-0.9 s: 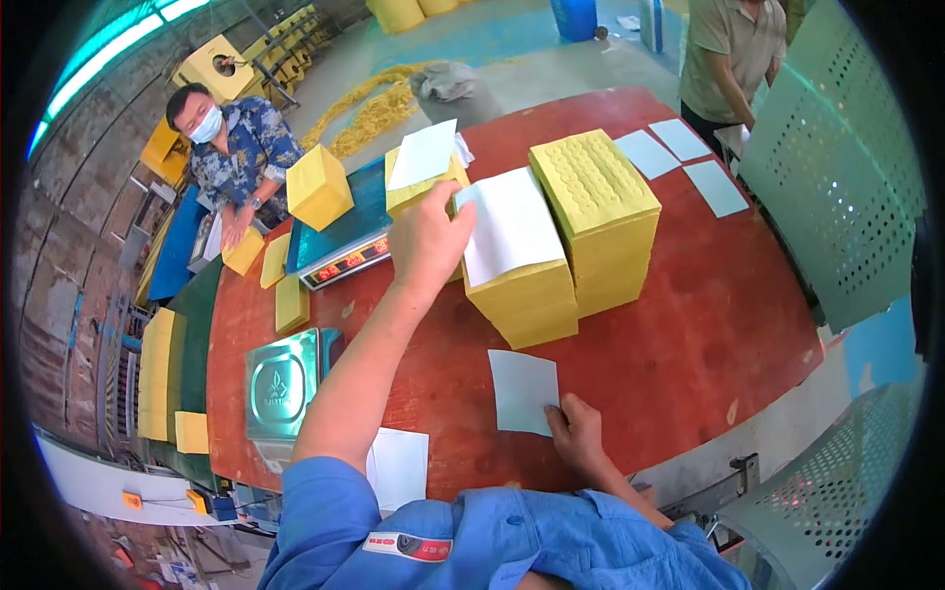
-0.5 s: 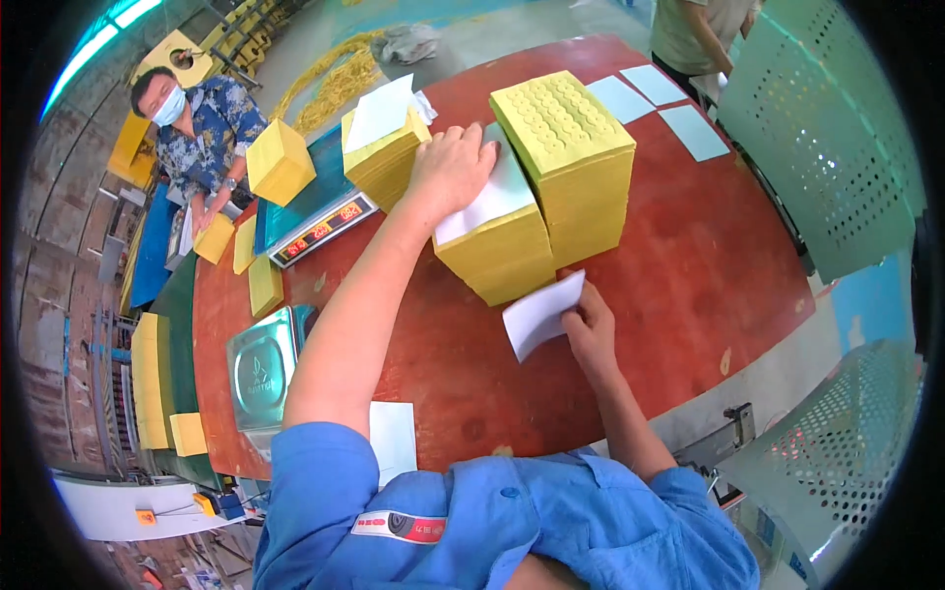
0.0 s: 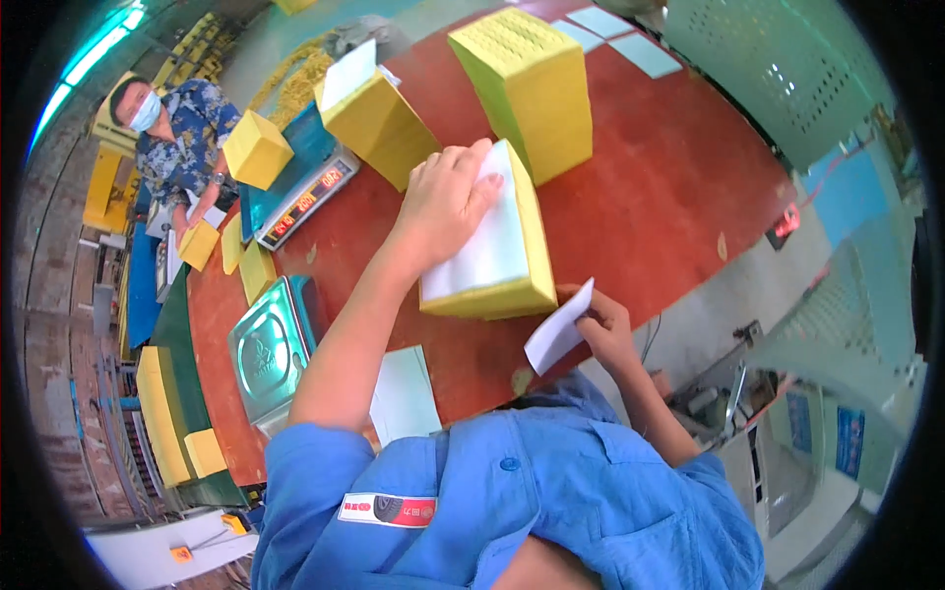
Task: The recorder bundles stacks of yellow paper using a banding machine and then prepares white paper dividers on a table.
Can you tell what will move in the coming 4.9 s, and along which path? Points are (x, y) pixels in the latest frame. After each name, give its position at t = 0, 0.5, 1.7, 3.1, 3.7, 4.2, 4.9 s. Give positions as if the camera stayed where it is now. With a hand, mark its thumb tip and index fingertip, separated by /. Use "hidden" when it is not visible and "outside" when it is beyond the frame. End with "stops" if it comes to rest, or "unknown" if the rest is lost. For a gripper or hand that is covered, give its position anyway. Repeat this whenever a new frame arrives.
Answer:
yellow paper stack with white top sheet: (492, 243) (498, 383) (688, 502) (697, 512) (700, 517) (702, 521) (744, 516)
white paper sheet: (558, 329) (574, 394) (728, 562) (719, 546) hidden hidden hidden
left hand: (493, 183)/(479, 147) (501, 374)/(503, 309) (693, 477)/(697, 471) (712, 486)/(708, 481) (712, 493)/(707, 486) (712, 520)/(708, 498) (720, 532)/(745, 512)
right hand: (582, 323)/(565, 297) (565, 414)/(556, 394) (722, 564)/(725, 558) (715, 547)/(724, 535) (721, 552)/(731, 541) (725, 554)/(727, 545) (745, 563)/(747, 561)

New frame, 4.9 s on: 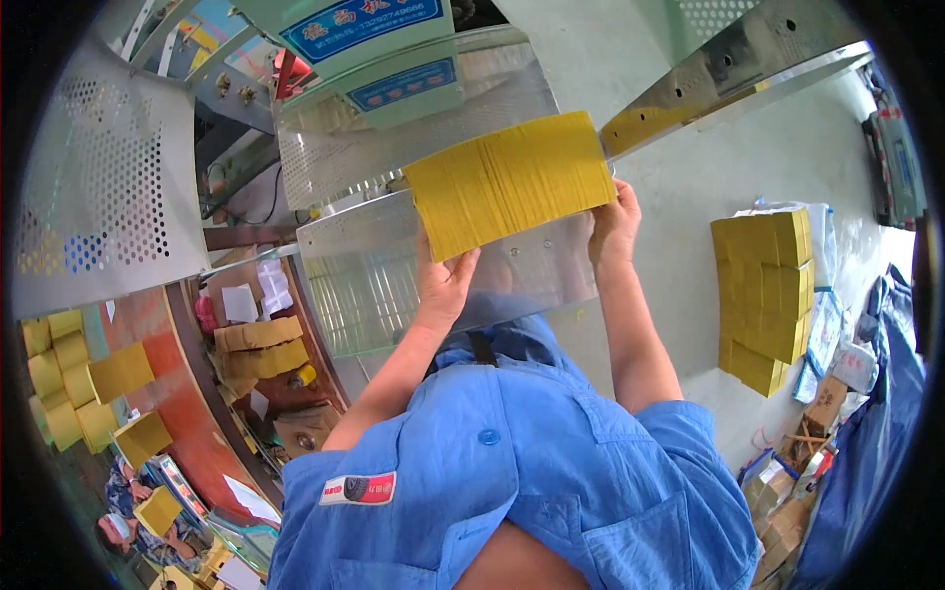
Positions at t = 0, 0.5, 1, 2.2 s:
yellow paper stack with white top sheet: (509, 184) (502, 185) (516, 186) (489, 242)
left hand: (474, 253)/(442, 213) (486, 247)/(445, 204) (472, 256)/(434, 201) (391, 251)/(418, 263)
right hand: (598, 186)/(600, 179) (500, 202)/(497, 131) (617, 213)/(622, 181) (572, 198)/(559, 205)

